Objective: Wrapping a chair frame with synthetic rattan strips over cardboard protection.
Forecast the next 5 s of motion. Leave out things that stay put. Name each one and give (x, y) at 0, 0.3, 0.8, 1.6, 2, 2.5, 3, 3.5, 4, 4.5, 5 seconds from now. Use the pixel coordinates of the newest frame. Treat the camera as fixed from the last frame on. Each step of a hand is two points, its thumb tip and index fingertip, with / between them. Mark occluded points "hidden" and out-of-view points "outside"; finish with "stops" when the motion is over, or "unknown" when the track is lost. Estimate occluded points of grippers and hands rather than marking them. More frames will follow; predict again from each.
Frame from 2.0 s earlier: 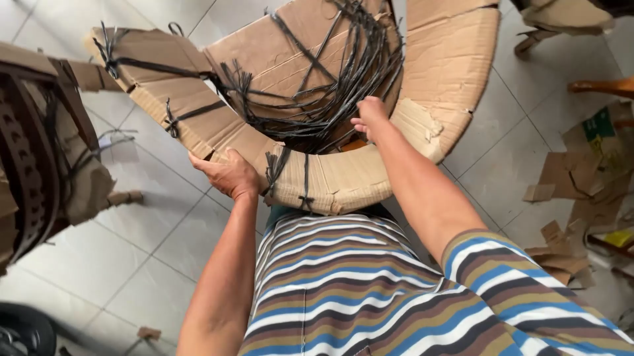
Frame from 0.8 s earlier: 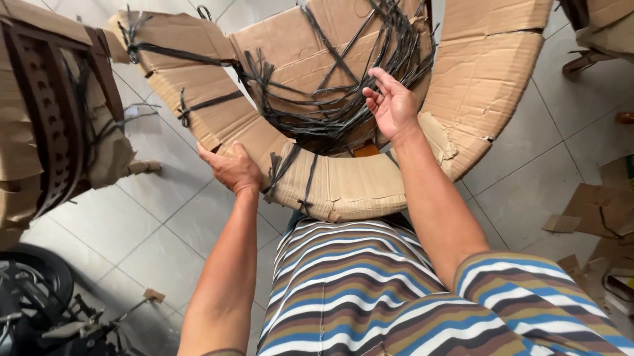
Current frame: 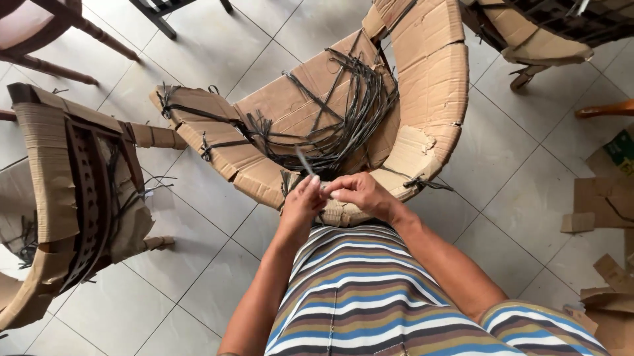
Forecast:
black synthetic rattan strip: (319, 184) (316, 179) (319, 173) (370, 192) (426, 195) (537, 201) (540, 169) (534, 109) (522, 75) (515, 62) (460, 66)
left hand: (319, 180)/(314, 178) (269, 158)/(286, 160) (203, 154)/(222, 153) (224, 145)/(247, 148) (330, 155)/(340, 162) (546, 190)/(535, 203) (531, 157)/(514, 175) (509, 103)/(498, 109) (490, 59)/(484, 85) (439, 61)/(428, 71) (405, 84)/(400, 96)
right hand: (330, 197)/(320, 194) (350, 184)/(341, 177) (423, 177)/(422, 188) (517, 226)/(506, 233) (542, 226)/(530, 235) (552, 202)/(545, 183) (559, 175)/(553, 180) (564, 108)/(559, 112) (553, 78)/(549, 79) (517, 59)/(514, 63) (447, 79)/(446, 82)

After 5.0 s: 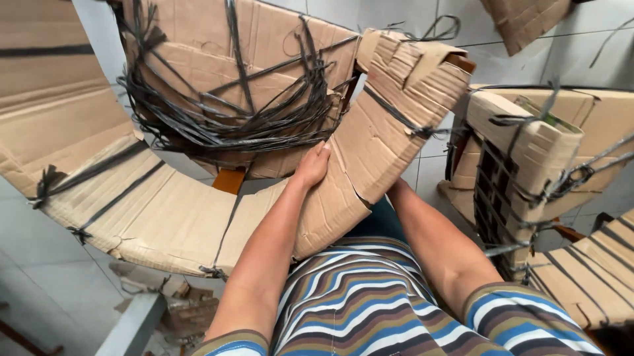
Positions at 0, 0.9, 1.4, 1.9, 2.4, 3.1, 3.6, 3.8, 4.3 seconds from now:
black synthetic rattan strip: (372, 189) (291, 112) (398, 195) (400, 198) (394, 182) (412, 183) (395, 176) (395, 190) (401, 182)
left hand: (328, 145)/(323, 142) (308, 124)/(319, 127) (366, 154)/(364, 167) (332, 148)/(338, 151) (315, 133)/(320, 134) (334, 139)/(340, 145) (389, 173)/(390, 168) (394, 180)/(399, 173) (403, 188)/(391, 189)
right hand: (375, 165)/(373, 166) (382, 165)/(379, 172) (411, 197)/(402, 202) (424, 203)/(411, 206) (409, 188)/(398, 191) (431, 192)/(418, 197) (405, 203)/(409, 207) (400, 215)/(406, 218) (413, 183)/(409, 179)

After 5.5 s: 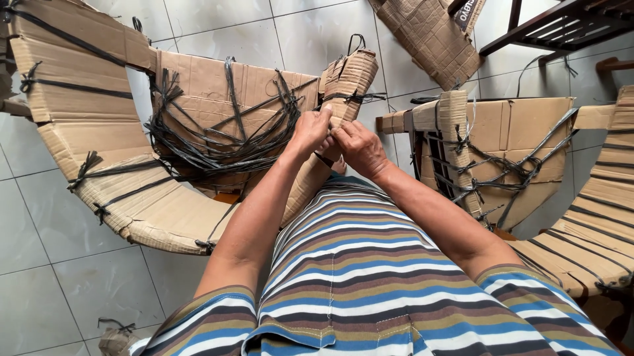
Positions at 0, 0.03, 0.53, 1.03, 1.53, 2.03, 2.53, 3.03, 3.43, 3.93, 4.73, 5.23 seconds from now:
black synthetic rattan strip: (330, 130) (330, 129) (338, 136) (334, 138) (350, 139) (347, 128) (339, 126) (339, 123) (340, 122) (337, 126) stops
left hand: (330, 109)/(332, 131) (330, 107)/(331, 129) (340, 152)/(333, 138) (327, 140)/(324, 150) (346, 133)/(345, 136) (349, 136)/(350, 135) (345, 123)/(343, 122) (338, 135)/(330, 109) (337, 137)/(332, 112) (336, 136)/(336, 113) (338, 134)/(336, 132) (341, 134)/(336, 138)
right hand: (333, 136)/(334, 135) (333, 136)/(334, 135) (340, 135)/(339, 136) (354, 138)/(356, 145) (360, 136)/(362, 147) (356, 121)/(349, 114) (345, 130)/(340, 131) (344, 126)/(344, 127) (345, 126)/(345, 124) (343, 132)/(339, 130) (342, 131)/(340, 131) (342, 132)/(343, 134)

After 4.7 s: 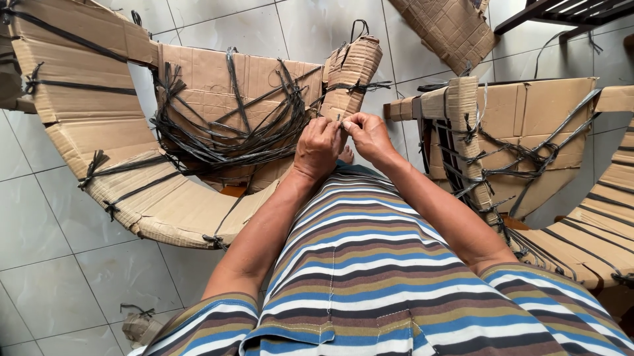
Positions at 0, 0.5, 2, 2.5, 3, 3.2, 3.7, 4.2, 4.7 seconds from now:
black synthetic rattan strip: (340, 121) (339, 122) (363, 117) (334, 122) stops
black synthetic rattan strip: hidden hidden hidden hidden hidden hidden hidden (238, 137) (175, 145)
left hand: (339, 127)/(338, 125) (342, 127)/(337, 132) (351, 127)/(352, 128) (363, 132)/(432, 130) (266, 186)/(271, 174) (184, 211)/(139, 225) (184, 223)/(149, 237) (184, 222)/(148, 237) (181, 223)/(143, 239)
right hand: (344, 123)/(343, 123) (344, 125)/(345, 126) (378, 96)/(377, 97) outside unknown

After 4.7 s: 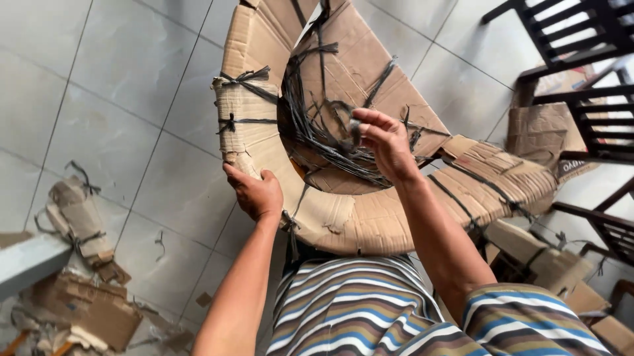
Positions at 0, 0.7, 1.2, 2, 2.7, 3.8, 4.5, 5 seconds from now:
black synthetic rattan strip: (351, 123) (329, 205) (351, 222) (393, 258) (360, 261) (360, 255) (349, 256) (357, 265)
left hand: (264, 174)/(224, 163) (321, 188)/(339, 183) (277, 119)/(286, 137) (269, 126)/(256, 121) (363, 254)/(369, 243) (290, 167)/(298, 168) (351, 246)/(350, 241) (353, 241)/(342, 242)
right hand: (359, 127)/(356, 109) (341, 219)/(337, 190) (419, 276)/(407, 281) outside/(592, 352) (370, 258)/(360, 238) (410, 303)/(399, 313) (352, 266)/(355, 248) (371, 291)/(363, 287)

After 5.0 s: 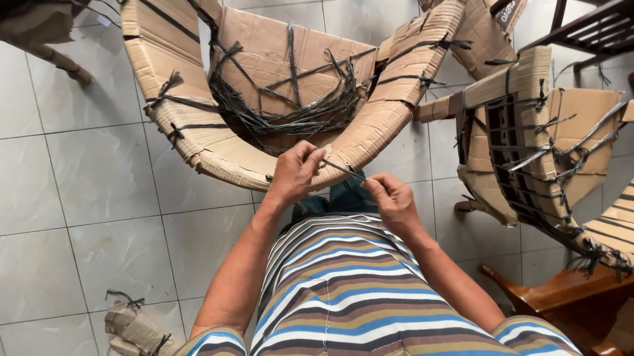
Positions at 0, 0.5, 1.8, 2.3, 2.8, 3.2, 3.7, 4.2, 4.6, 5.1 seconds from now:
black synthetic rattan strip: (344, 169) (404, 198) (319, 121) (389, 132) (385, 127) (379, 130) (389, 131) (384, 136) (376, 129) (370, 122)
left hand: (326, 151)/(321, 161) (342, 133)/(342, 136) (285, 109)/(288, 109) (382, 132)/(387, 130) (385, 136)/(376, 150) (383, 134)/(375, 148) (382, 131)/(376, 143) (379, 131)/(370, 142) (375, 127)/(368, 137) (376, 118)/(363, 130)
right hand: (369, 180)/(362, 184) (430, 178)/(428, 180) (390, 164)/(386, 172) (390, 147)/(387, 156) (406, 114)/(399, 113) (395, 133)/(392, 133) (412, 120)/(412, 117) (421, 137)/(418, 124) (384, 136)/(386, 127) (369, 143)/(367, 137)

